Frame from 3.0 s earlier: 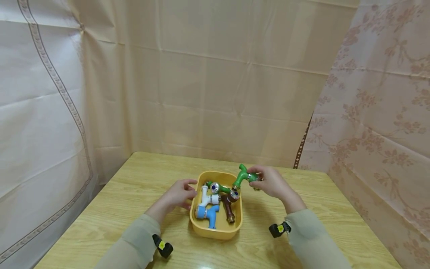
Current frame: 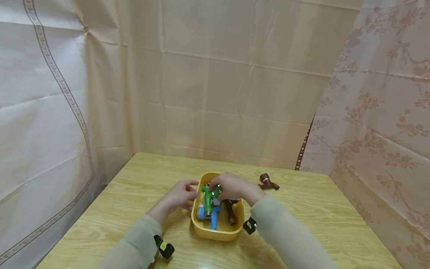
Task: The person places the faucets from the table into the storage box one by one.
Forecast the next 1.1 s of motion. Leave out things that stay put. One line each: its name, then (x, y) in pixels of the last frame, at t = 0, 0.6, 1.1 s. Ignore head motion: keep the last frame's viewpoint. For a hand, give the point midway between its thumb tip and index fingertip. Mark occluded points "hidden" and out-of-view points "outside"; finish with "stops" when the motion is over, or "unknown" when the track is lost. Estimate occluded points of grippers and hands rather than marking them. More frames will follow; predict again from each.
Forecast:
green faucet: (210, 197) (212, 205) (216, 212)

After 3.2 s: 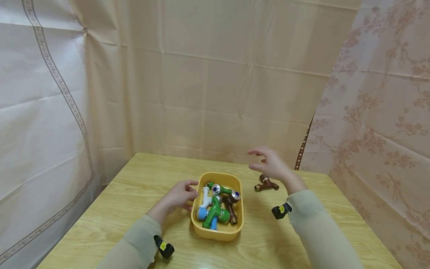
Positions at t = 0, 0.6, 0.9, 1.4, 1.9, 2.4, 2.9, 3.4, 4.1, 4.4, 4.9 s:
right hand: (249, 160) (259, 160) (263, 161) (267, 168) (268, 175) (268, 183) (266, 187) (265, 190) (266, 192) (267, 185) (265, 185)

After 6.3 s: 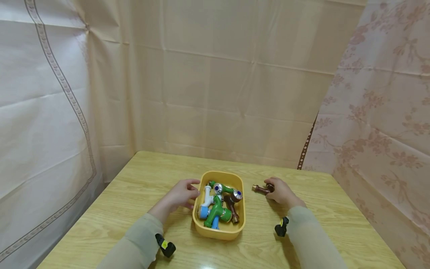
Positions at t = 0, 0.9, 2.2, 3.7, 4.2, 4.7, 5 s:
brown faucet: (265, 189) (264, 188) (263, 178) (252, 174) (245, 175) (238, 176) (234, 177)
right hand: (266, 189) (265, 187) (264, 177) (252, 172) (246, 173) (238, 174) (235, 175)

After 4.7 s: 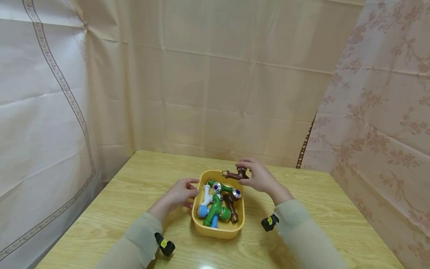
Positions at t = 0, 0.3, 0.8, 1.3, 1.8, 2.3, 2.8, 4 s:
brown faucet: (237, 175) (233, 176) (223, 180) (221, 181) (220, 183) (217, 190) stops
right hand: (237, 173) (234, 175) (224, 179) (222, 180) (221, 181) (219, 181) (220, 179) (229, 170)

